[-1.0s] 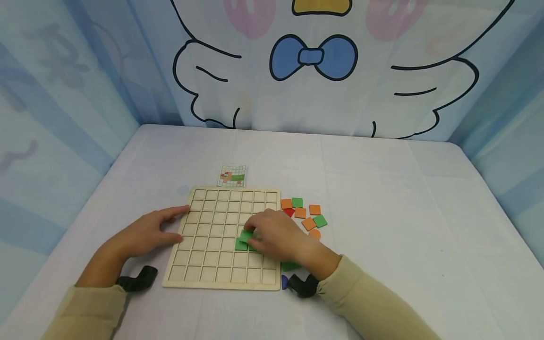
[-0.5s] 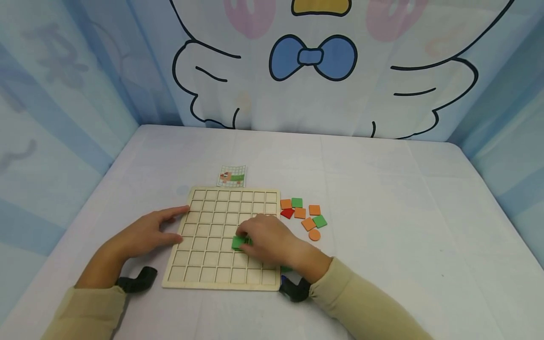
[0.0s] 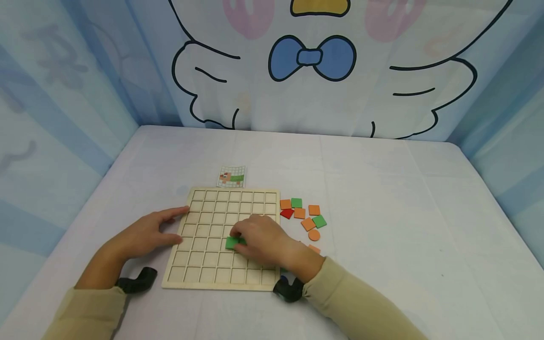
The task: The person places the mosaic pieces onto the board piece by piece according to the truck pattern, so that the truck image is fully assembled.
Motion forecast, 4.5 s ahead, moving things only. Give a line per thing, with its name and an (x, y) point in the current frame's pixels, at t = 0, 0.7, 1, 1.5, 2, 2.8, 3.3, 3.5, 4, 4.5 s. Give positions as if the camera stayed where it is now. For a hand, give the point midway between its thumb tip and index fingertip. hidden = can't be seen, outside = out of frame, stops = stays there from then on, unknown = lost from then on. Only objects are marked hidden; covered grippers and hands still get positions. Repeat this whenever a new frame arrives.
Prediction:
right hand: (235, 241) (231, 241) (230, 241) (230, 240) (230, 241) (234, 237) (260, 215) (271, 212) (296, 207) (303, 200)

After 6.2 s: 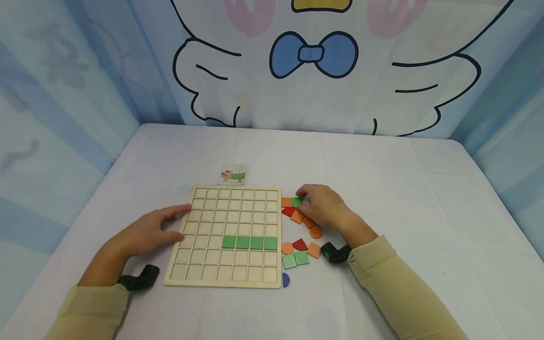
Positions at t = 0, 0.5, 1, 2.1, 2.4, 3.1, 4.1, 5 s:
green square tile: (297, 201) (297, 201) (297, 202) (284, 213) (277, 220) (272, 228) stops
right hand: (298, 201) (295, 201) (298, 200) (286, 213) (278, 220) (274, 227) stops

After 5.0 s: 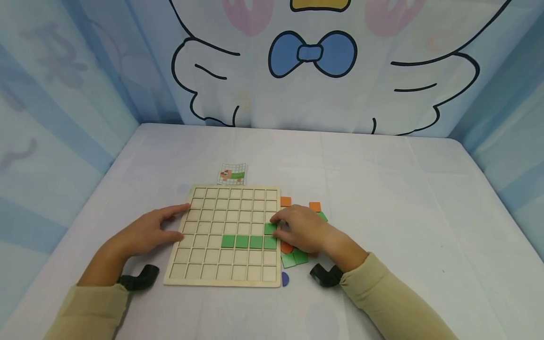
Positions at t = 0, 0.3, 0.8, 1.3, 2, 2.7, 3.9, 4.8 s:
right hand: (274, 227) (274, 228) (291, 218) (317, 215) (322, 217) stops

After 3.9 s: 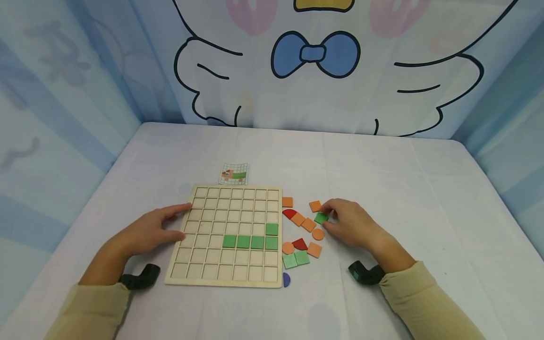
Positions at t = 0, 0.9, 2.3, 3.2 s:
green square tile: (321, 218) (322, 218) (285, 221) (265, 228)
right hand: (323, 217) (324, 217) (288, 221) (267, 227)

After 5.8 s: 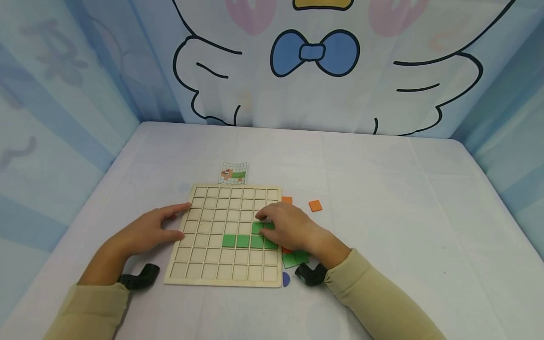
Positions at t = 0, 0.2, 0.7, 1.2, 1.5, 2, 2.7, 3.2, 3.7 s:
right hand: (261, 224) (261, 222) (273, 212) (287, 214) (296, 224) (300, 240) (302, 252) stops

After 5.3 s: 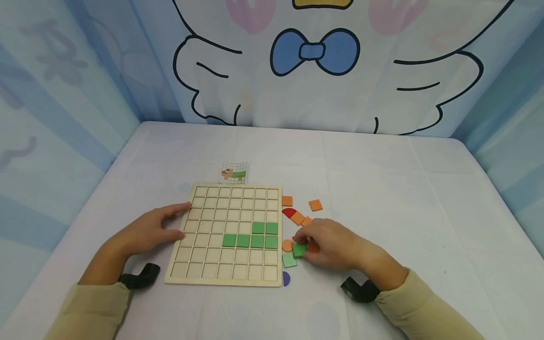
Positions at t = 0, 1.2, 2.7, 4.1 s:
green square tile: (299, 249) (271, 232) (247, 227) (245, 227)
right hand: (300, 247) (272, 231) (248, 225) (246, 224)

